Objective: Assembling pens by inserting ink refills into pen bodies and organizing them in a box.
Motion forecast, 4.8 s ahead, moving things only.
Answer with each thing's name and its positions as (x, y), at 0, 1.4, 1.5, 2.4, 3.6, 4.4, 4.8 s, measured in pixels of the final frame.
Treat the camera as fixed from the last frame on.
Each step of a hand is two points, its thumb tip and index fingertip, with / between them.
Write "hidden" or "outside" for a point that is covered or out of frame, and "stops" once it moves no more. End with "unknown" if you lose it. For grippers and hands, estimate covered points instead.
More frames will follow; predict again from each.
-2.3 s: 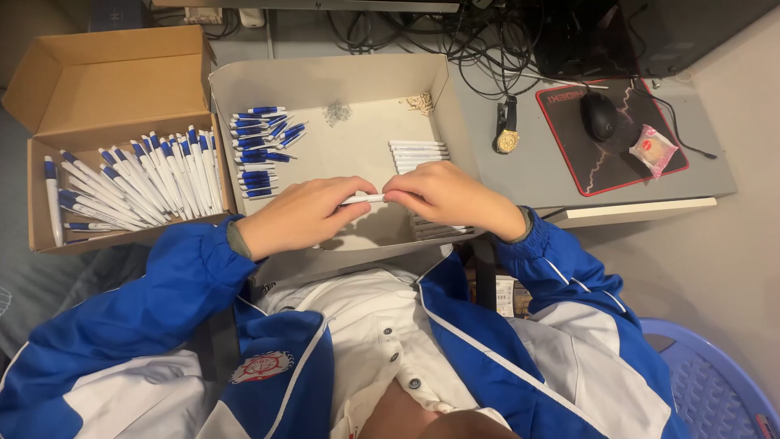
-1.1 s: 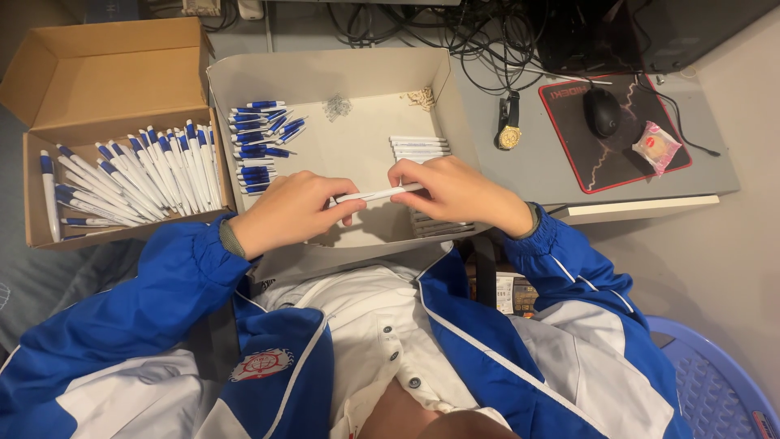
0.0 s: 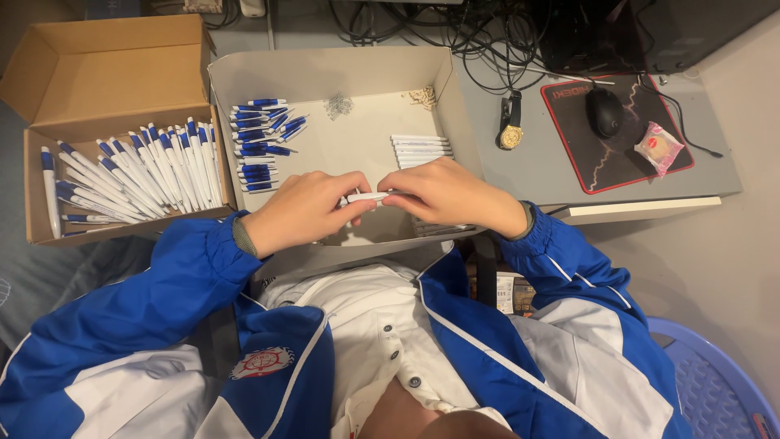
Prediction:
white pen barrel: (380, 195) (394, 185) (394, 185) (380, 183) (416, 180) (423, 184) (423, 181)
blue pen top with white clicker: (344, 200) (355, 190) (355, 189) (359, 184) (339, 155) (350, 79) (384, 59)
left hand: (365, 205)/(366, 205) (358, 194)/(366, 192) (358, 192)/(367, 193) (356, 184)/(361, 196) (338, 160)/(351, 148) (350, 86)/(349, 75) (382, 64)/(380, 55)
right hand: (387, 198)/(384, 195) (388, 191)/(378, 177) (389, 192)/(378, 177) (388, 183)/(370, 176) (400, 179)/(394, 179) (420, 188)/(421, 183) (420, 184)/(424, 182)

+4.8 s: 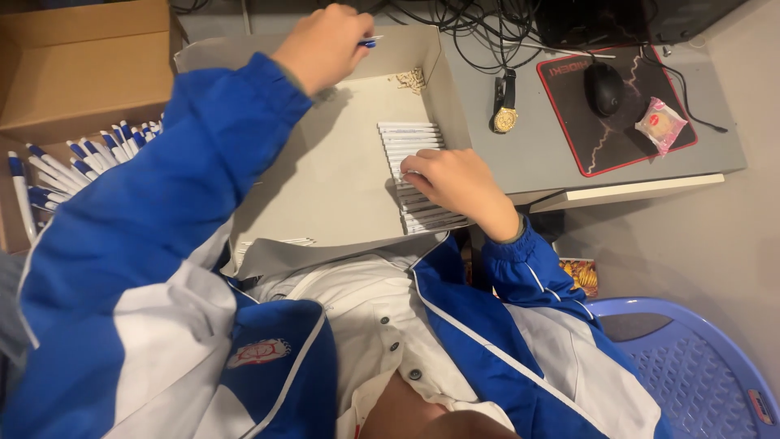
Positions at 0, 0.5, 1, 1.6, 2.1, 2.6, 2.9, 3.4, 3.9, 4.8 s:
blue pen top with white clicker: (367, 43) hidden hidden hidden hidden hidden (248, 92) hidden hidden hidden
thin white ink refill: hidden hidden hidden hidden hidden (381, 186) (362, 208) (362, 208) (362, 208) (376, 204)
left hand: (365, 48)/(363, 38) (378, 61)/(397, 56) (392, 61)/(406, 65) (394, 60)/(405, 64) (390, 62)/(403, 59) unknown

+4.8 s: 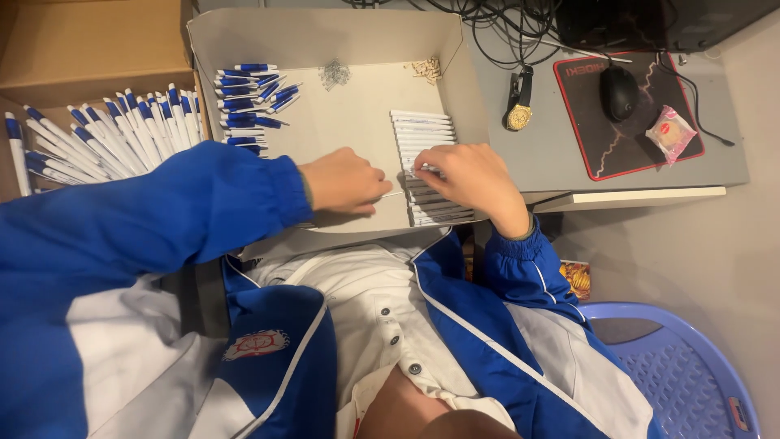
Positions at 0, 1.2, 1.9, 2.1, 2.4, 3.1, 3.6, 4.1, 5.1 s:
left hand: (370, 207)/(370, 192) (375, 196)/(370, 194) (306, 198)/(307, 198) (285, 212)/(287, 217) (282, 215)/(284, 220) (347, 183)/(340, 177) (385, 174)/(383, 172) (375, 169)/(382, 172) (295, 81)/(297, 88)
right hand: (425, 172)/(421, 171) (427, 172)/(423, 171) (424, 172)/(420, 173) (422, 172)/(417, 173) (420, 170)/(416, 170) (419, 170)/(410, 165) (411, 179)/(402, 179) (408, 182)/(402, 181) (406, 169)/(396, 165)

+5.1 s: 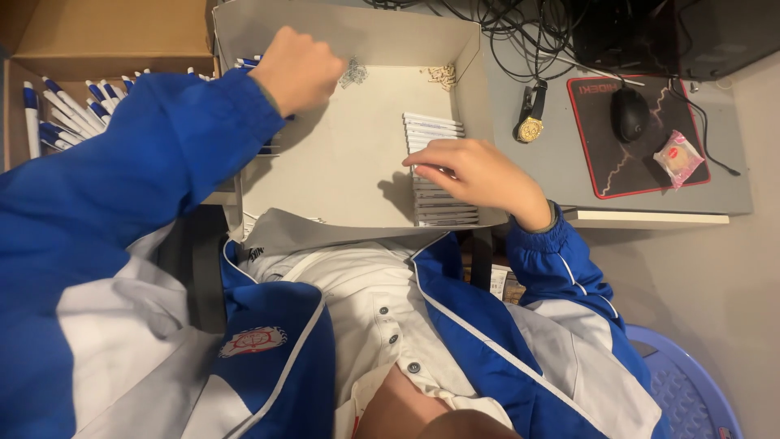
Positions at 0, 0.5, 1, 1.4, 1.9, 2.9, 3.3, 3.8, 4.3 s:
white pen barrel: (441, 171) (446, 150) (466, 122) (434, 143) (424, 170) hidden hidden hidden hidden
white pen with blue top: hidden hidden hidden hidden hidden (150, 96) (195, 126) (342, 188) (369, 179)
left hand: (316, 76)/(317, 83) (316, 49)/(327, 62) (332, 56)/(309, 57) (179, 48)/(167, 48) (180, 134)/(162, 134) (165, 133)/(164, 136) (225, 135)/(221, 127) (356, 199)/(369, 186) (321, 189)/(336, 171)
right hand: (420, 169)/(409, 165) (451, 153)/(423, 140) (467, 126)/(442, 103) (426, 148)/(422, 145) (427, 167)/(420, 166) (435, 187)/(437, 187) (420, 179)/(418, 177) (400, 198)/(395, 193) (421, 175)/(415, 182)

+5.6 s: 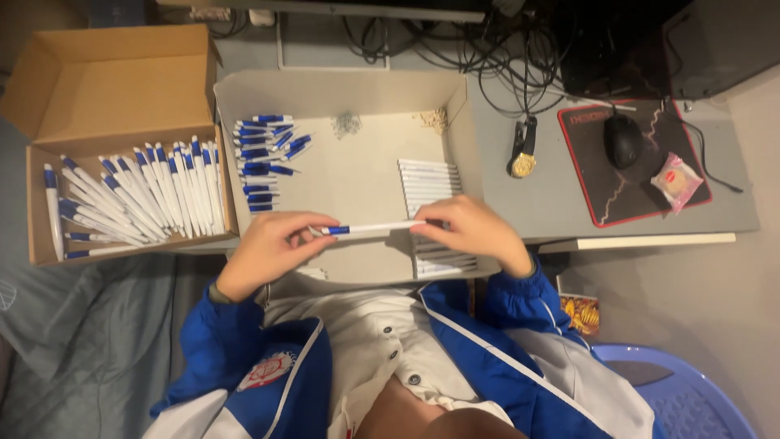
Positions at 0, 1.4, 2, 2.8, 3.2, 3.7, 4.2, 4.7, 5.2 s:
white pen with blue top: (373, 227) (372, 233) (388, 245) (359, 228) (357, 230) (358, 231) (359, 230) (360, 231) (365, 246)
left hand: (330, 241)/(335, 224) (330, 246)/(335, 229) (348, 261)/(350, 246) (318, 241)/(324, 223) (318, 243)/(323, 229) (318, 240)/(324, 229) (317, 241)/(324, 230) (318, 242)/(325, 230) (323, 257)/(328, 240)
right hand: (413, 228)/(414, 231) (415, 230)/(414, 235) (425, 234)/(426, 239) (402, 229)/(413, 244) (399, 228)/(412, 244) (398, 227)/(413, 248) (401, 227)/(414, 248) (399, 228)/(414, 248) (405, 242)/(415, 252)

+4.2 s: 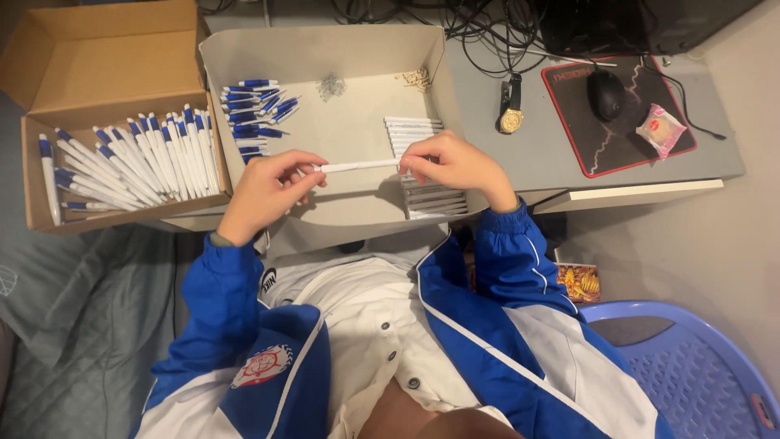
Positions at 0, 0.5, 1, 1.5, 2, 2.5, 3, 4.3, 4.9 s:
white pen with blue top: (360, 165) (361, 165) (367, 183) (364, 156) (363, 159) stops
left hand: (319, 179)/(325, 167) (319, 180)/(326, 168) (326, 199)/(330, 182) (325, 173)/(331, 160) (324, 173)/(330, 165) (324, 174)/(330, 164) (324, 173)/(331, 166) stops
right hand: (401, 158)/(416, 179) (400, 159)/(416, 180) (406, 173)/(417, 185) (404, 149)/(420, 169) (401, 150)/(417, 170) (404, 152)/(416, 171) stops

